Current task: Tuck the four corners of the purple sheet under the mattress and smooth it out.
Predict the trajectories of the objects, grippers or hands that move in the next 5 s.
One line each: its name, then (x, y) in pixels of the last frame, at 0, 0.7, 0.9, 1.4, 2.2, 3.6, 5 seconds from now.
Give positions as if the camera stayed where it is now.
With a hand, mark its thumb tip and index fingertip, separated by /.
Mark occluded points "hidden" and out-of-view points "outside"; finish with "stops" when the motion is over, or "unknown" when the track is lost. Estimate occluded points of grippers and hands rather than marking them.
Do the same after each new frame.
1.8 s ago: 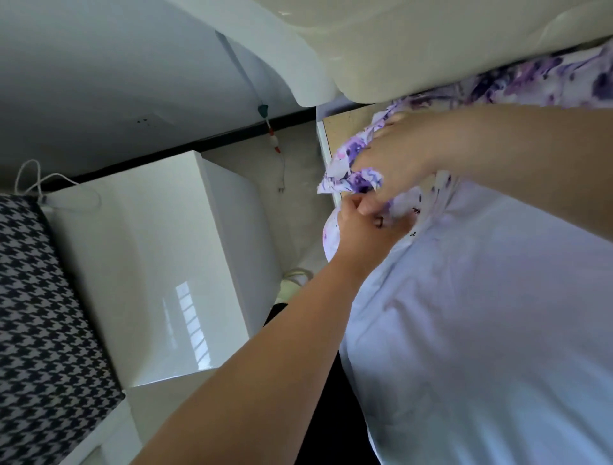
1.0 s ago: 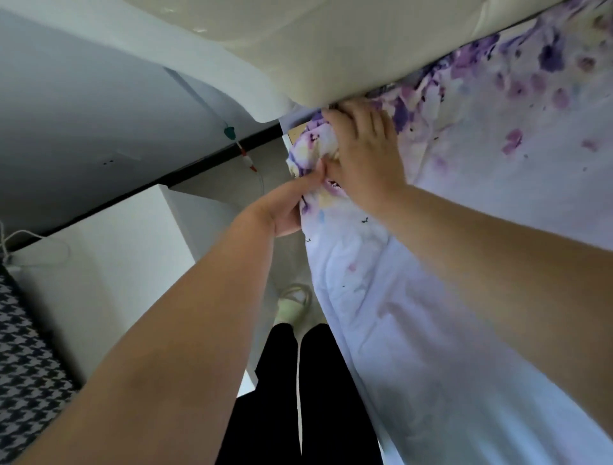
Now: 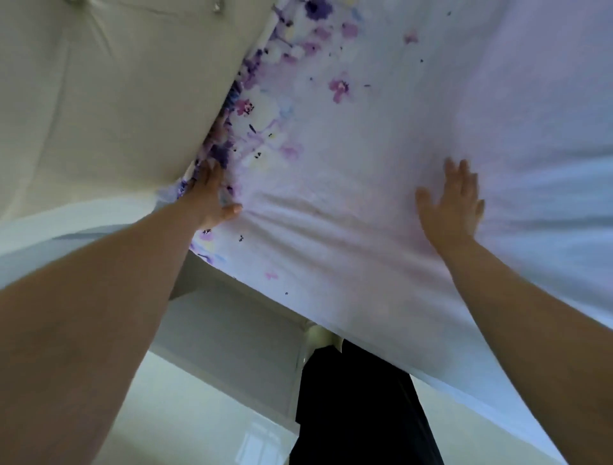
purple floral striped bed sheet: (402, 173) (580, 191) outside outside outside outside outside
left hand: (238, 207)/(211, 165) (521, 256)/(538, 207) (554, 304)/(526, 295) outside outside outside outside
right hand: (414, 195)/(437, 167) (588, 243)/(606, 218) (530, 378)/(511, 351) outside outside outside outside

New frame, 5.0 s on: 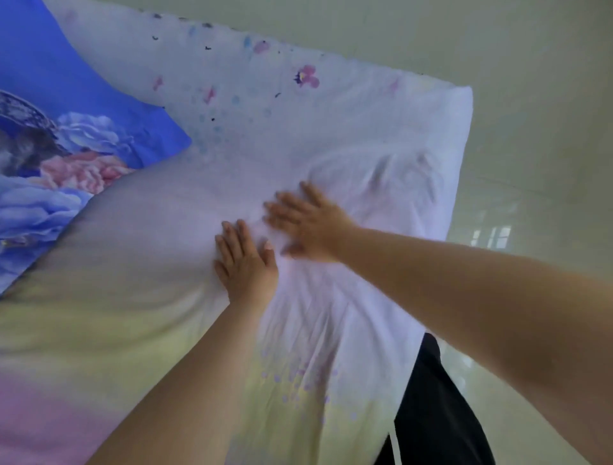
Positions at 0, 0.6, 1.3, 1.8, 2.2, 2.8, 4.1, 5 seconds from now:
purple floral striped bed sheet: (211, 278) (199, 313) outside outside outside outside outside outside
left hand: (268, 242)/(239, 223) (272, 260)/(251, 240) outside outside outside outside outside outside
right hand: (290, 233)/(274, 199) (322, 148)/(331, 106) outside (50, 443)/(36, 406) outside outside outside outside

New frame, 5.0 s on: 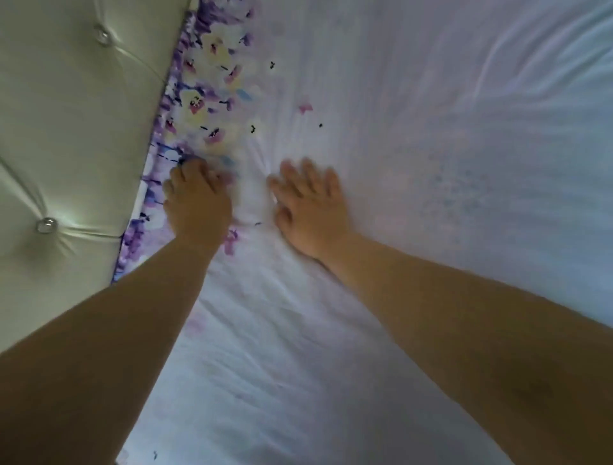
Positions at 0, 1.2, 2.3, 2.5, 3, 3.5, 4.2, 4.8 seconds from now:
purple floral striped bed sheet: (402, 182) (329, 223) (353, 310) (405, 342) outside outside outside outside
left hand: (213, 176)/(200, 163) (209, 203)/(186, 178) (138, 411)/(118, 391) (240, 426)/(217, 384) outside unknown
right hand: (285, 203)/(282, 172) (226, 95)/(234, 82) (335, 265)/(336, 224) outside outside unknown

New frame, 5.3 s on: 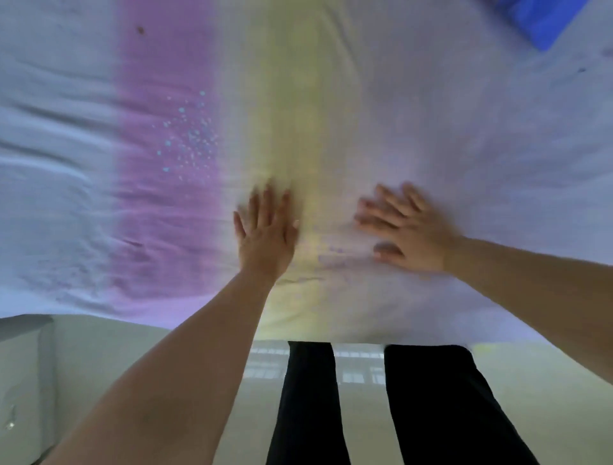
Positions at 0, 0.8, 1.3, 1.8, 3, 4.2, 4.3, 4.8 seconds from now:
purple floral striped bed sheet: (287, 153) (310, 160) outside stops
left hand: (294, 223)/(283, 194) (590, 308)/(564, 278) outside outside outside outside outside outside
right hand: (383, 255)/(365, 224) outside outside unknown

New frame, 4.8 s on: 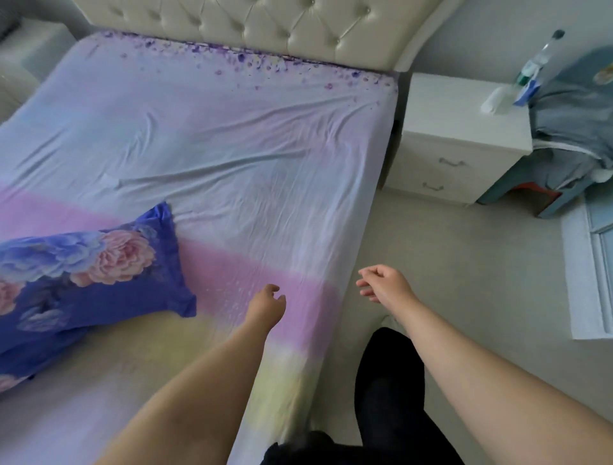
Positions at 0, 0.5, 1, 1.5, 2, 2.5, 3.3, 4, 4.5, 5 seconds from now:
purple floral striped bed sheet: (211, 201) (211, 201) (211, 201) (238, 194) (240, 188) (241, 194) (236, 188) (211, 215) (184, 219) (186, 215)
left hand: (282, 296)/(276, 290) (293, 197)/(273, 195) (247, 174)/(229, 172) (213, 169)/(200, 172) (215, 132)/(208, 133) (232, 110)/(226, 110) (190, 140)/(181, 147) (185, 170)/(174, 179) (184, 174)/(173, 181) (183, 175)/(172, 182)
right hand: (363, 273)/(359, 278) (328, 139)/(326, 142) (271, 146)/(263, 144) (277, 110)/(277, 103) (259, 168)/(247, 168) (261, 100)/(258, 93) (261, 100)/(257, 91) (177, 141)/(171, 148) (174, 128)/(172, 120) (156, 128)/(151, 121)

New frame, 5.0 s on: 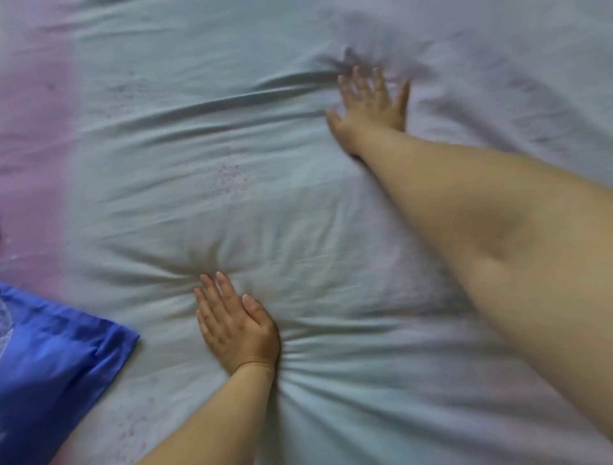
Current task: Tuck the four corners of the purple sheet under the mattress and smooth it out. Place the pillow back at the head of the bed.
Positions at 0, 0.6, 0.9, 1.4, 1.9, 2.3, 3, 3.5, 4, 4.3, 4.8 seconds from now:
purple floral striped bed sheet: (287, 221) (348, 255) (356, 238) (412, 269) (469, 341) (434, 373) (238, 370) stops
blue floral pillow: (43, 369) (43, 369) (43, 369) (43, 369) (43, 369) (43, 369) (43, 369) outside outside (58, 438) hidden
left hand: (242, 297)/(216, 277) (242, 295)/(217, 275) (555, 382)/(538, 330) outside outside outside outside outside outside unknown
right hand: (336, 108)/(353, 75) (595, 214)/outside outside outside outside outside outside outside outside outside unknown

